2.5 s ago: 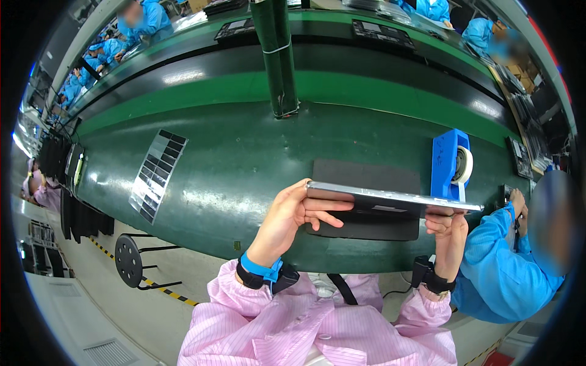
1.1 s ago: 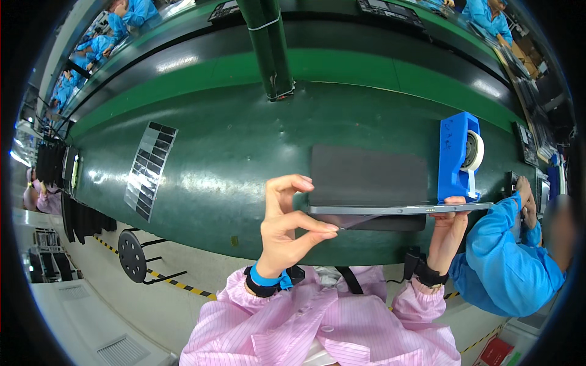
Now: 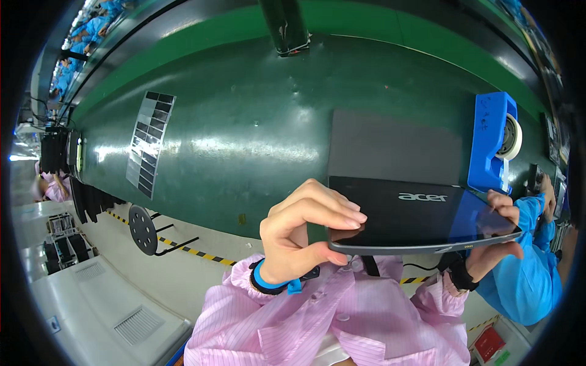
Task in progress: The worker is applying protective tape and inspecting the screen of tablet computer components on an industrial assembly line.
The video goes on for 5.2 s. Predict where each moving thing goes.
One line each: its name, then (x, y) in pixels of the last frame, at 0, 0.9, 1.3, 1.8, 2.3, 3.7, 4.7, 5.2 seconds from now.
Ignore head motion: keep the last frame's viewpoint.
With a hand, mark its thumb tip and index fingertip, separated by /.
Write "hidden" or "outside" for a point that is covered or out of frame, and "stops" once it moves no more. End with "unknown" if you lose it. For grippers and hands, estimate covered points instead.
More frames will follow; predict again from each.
piece of white tape: hidden hidden (499, 179) (506, 172) (497, 193) (525, 248) (508, 309) (509, 309)
left hand: (352, 262)/(349, 219) (326, 278)/(325, 228) (321, 273)/(311, 223) (328, 254)/(315, 218) (327, 254)/(317, 214) (325, 237)/(316, 205) (314, 240)/(308, 205) unknown
right hand: (521, 245)/(497, 212) (532, 238)/(515, 218) (507, 186)/(503, 183) (511, 178)/(509, 178) (500, 193)/(499, 193) (525, 242)/(527, 237) (533, 274)/(527, 277) (521, 281)/(527, 274)

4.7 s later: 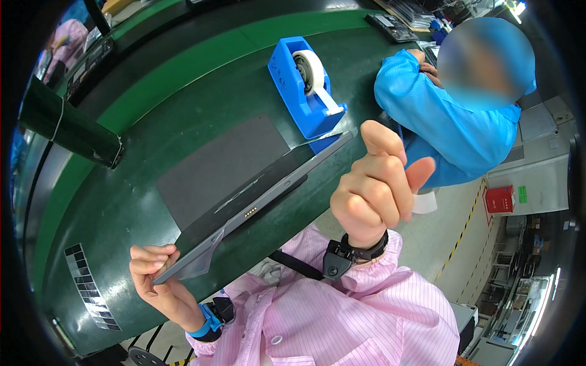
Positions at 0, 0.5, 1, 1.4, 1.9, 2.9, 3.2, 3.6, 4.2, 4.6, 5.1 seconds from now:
black Acer tablet: (252, 199) (249, 200) (247, 201) (233, 209) (204, 218) (199, 220) (182, 232) (182, 232) (195, 221) (199, 221) (193, 231)
piece of white tape: (424, 202) (418, 204) (413, 213) (315, 276) (213, 279) (176, 239) (175, 245) (180, 244) (177, 223) (192, 230) (173, 233)
right hand: (419, 145)/(411, 157) (402, 167)/(405, 154) (404, 179)/(395, 146) (317, 280)/(315, 286) (215, 280)/(211, 275) (182, 233)/(172, 199) (184, 241)/(175, 229) (185, 236)/(176, 231) (186, 226)/(165, 201) (190, 217)/(177, 203) (178, 226)/(169, 216)

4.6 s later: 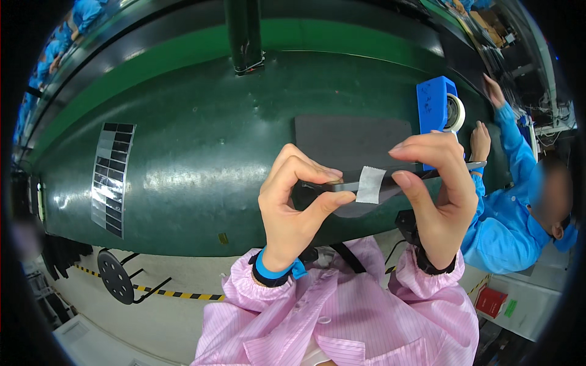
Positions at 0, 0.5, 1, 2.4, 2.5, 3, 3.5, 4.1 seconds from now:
black Acer tablet: (386, 181) (369, 186) hidden (416, 179) (422, 180) (426, 196) (392, 220) (355, 173)
piece of white tape: (370, 185) (387, 179) (369, 183) (347, 174) (343, 172) (340, 199) (333, 261) (307, 230)
right hand: (395, 174)/(408, 158) (395, 177)/(402, 164) (380, 180)/(389, 170) (423, 176)/(445, 132) (424, 175)/(447, 132) (425, 187)/(454, 146) (430, 233)/(437, 203) (428, 220)/(435, 176)

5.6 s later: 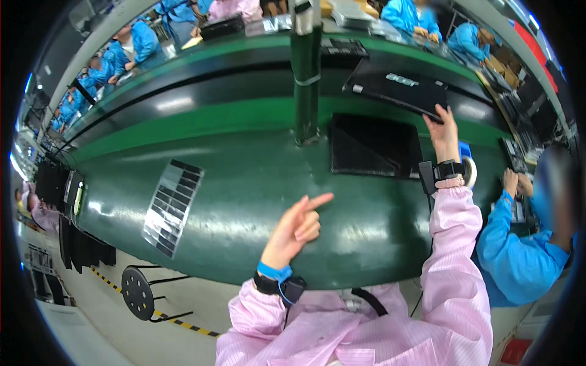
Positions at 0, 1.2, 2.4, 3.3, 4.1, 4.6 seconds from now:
black Acer tablet: (398, 87) (235, 103) stops
black Acer tablet: (375, 146) (373, 148) (372, 225) (390, 214) stops
piece of white tape: (357, 89) hidden hidden (282, 113) (282, 113) hidden
left hand: (305, 198)/(329, 198) (345, 149)/(324, 139) (332, 228)/(316, 202) (341, 218)/(316, 191) (331, 222)/(315, 211) (326, 221)/(313, 212)
right hand: (437, 107)/(441, 99) (408, 155)/(418, 149) (426, 207)/(425, 201) (453, 211)/(451, 193) (449, 217)/(445, 202) (448, 217)/(442, 205)

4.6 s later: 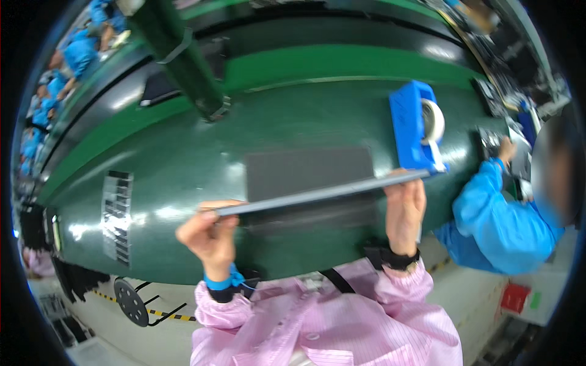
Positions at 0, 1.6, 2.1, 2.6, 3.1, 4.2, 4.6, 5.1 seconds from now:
black Acer tablet: (316, 201) (324, 202) (315, 203) (322, 198) (321, 203) (327, 198) (320, 196) (301, 213)
left hand: (235, 216)/(207, 213) (253, 213)/(233, 208) (227, 218)/(173, 194) (235, 212)/(215, 191) (231, 214)/(216, 201) (273, 199)/(256, 174) (261, 197)/(239, 166) (233, 208)/(220, 177)
right hand: (410, 187)/(402, 170) (414, 187)/(408, 167) (403, 186)/(397, 167) (400, 181)/(391, 173) (406, 182)/(392, 175) (431, 171)/(421, 160) (430, 170)/(420, 159) (409, 193)/(397, 178)

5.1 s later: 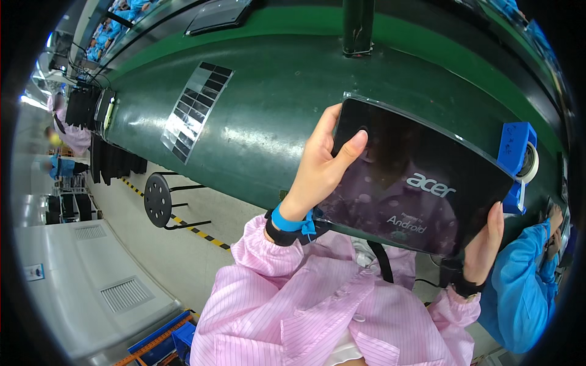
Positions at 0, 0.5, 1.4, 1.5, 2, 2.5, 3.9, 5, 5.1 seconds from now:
black Acer tablet: (414, 176) (425, 191) (440, 157) (441, 159) (434, 158) (442, 160) (429, 165) (420, 161) (417, 160)
piece of white tape: hidden hidden hidden hidden hidden hidden (524, 188) (510, 207) (508, 207)
left hand: (369, 137)/(360, 102) (386, 180)/(370, 141) (403, 143)/(382, 121) (404, 144)/(383, 120) (392, 149)/(378, 108) (407, 148)/(399, 119) (363, 134)/(349, 119) (352, 135)/(339, 103) (350, 132)/(337, 102)
right hand: (494, 209)/(489, 190) (499, 225)/(495, 212) (496, 185)/(496, 176) (497, 188)/(499, 177) (501, 190)/(496, 169) (509, 198)/(500, 169) (528, 190)/(526, 194) (511, 211)/(511, 214) (508, 210)/(508, 213)

